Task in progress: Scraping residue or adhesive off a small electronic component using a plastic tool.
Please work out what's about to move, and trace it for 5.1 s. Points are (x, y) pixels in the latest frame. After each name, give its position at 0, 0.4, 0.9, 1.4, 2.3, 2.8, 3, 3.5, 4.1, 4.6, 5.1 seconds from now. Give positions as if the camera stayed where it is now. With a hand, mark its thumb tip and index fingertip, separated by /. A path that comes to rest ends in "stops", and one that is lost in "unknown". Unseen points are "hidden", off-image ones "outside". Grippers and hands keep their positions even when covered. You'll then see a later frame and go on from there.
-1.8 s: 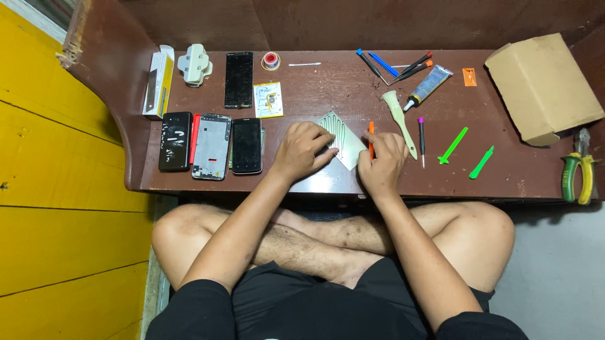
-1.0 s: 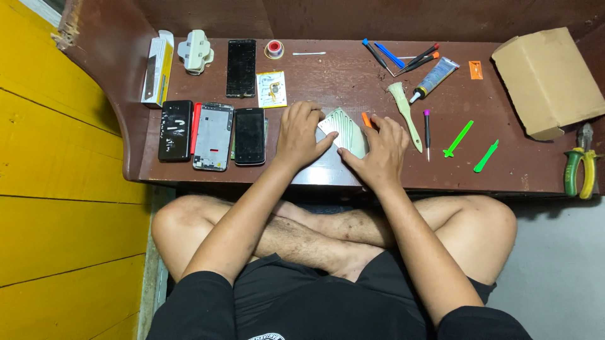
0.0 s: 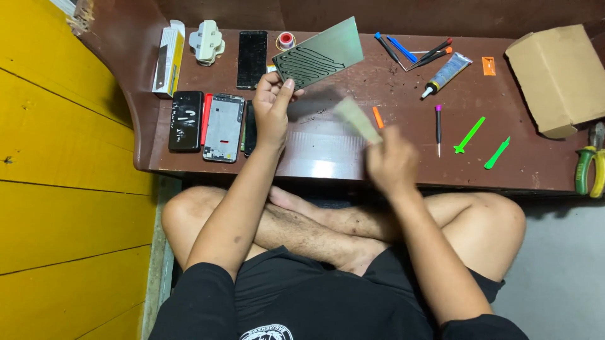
thin gray panel with black zigzag adhesive: (319, 55) (322, 58) (328, 63) (329, 63) (348, 125) (352, 138) (351, 138) (318, 123) (347, 130) stops
cream cleaning brush: (369, 132) (361, 116) (339, 116) (364, 113) (402, 97) (397, 101) (396, 100) (397, 103) (397, 103) (392, 100) (392, 100)
left hand: (290, 81)/(288, 76) (294, 84)/(291, 79) (299, 86)/(298, 82) (298, 86)/(296, 83) (322, 108)/(328, 99) (341, 120)/(335, 107) (342, 124)/(338, 109) (304, 88)/(309, 83) (338, 121)/(335, 100) (344, 143)/(346, 122) (343, 141)/(345, 125)
right hand: (376, 146)/(378, 136) (363, 124)/(371, 125) (341, 127)/(347, 127) (364, 126)/(369, 126) (398, 119)/(404, 112) (394, 124)/(402, 118) (395, 122)/(402, 120) (393, 123)/(401, 121) (393, 120)/(400, 120) (376, 120)/(380, 119) (374, 120)/(380, 117)

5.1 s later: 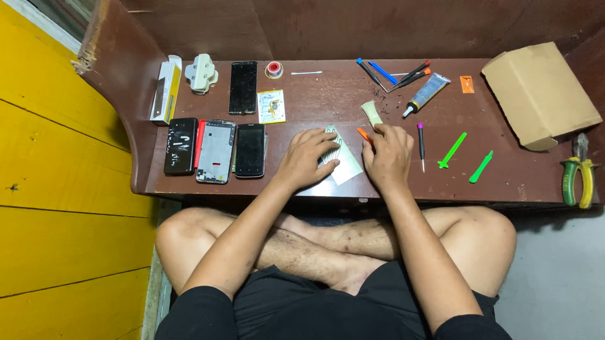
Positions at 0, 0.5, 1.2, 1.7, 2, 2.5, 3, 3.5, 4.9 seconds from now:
orange plastic scraper: (368, 138) (371, 135) (379, 137) (375, 144) (380, 146) (349, 172) stops
right hand: (364, 142)/(369, 138) (373, 135)/(373, 137) (374, 142)/(380, 133) (370, 145)/(372, 136) (373, 145)/(375, 137) (341, 164)/(342, 163) stops

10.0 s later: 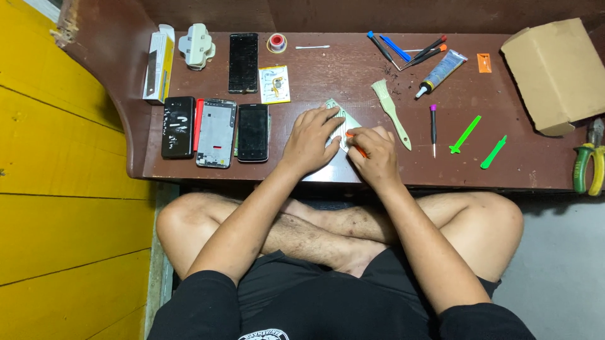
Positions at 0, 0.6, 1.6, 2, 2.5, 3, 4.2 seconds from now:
right hand: (352, 143)/(349, 145) (352, 143)/(349, 145) (352, 145)/(349, 147) (352, 144)/(348, 146) (350, 140)/(348, 141) (352, 141)/(348, 141) (364, 138)/(362, 135)

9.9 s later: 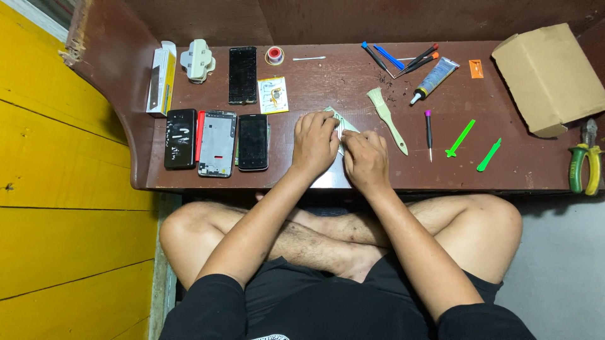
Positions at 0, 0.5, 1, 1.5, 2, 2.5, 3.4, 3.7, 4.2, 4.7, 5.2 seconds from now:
orange plastic scraper: hidden hidden hidden (357, 156) (357, 157) (358, 156) (364, 130) stops
left hand: (334, 132)/(337, 124) (335, 133)/(338, 125) (335, 138)/(337, 127) (338, 144)/(337, 133) (338, 144)/(338, 134) (338, 146)/(337, 134) (336, 147)/(340, 138) stops
right hand: (346, 146)/(341, 141) (347, 146)/(341, 142) (347, 147)/(346, 150) (350, 147)/(347, 145) (349, 148)/(345, 143) (350, 147)/(343, 140) (358, 130)/(362, 134) (359, 129)/(363, 134) (358, 130)/(363, 135) (355, 127)/(363, 140) (357, 126)/(364, 141)

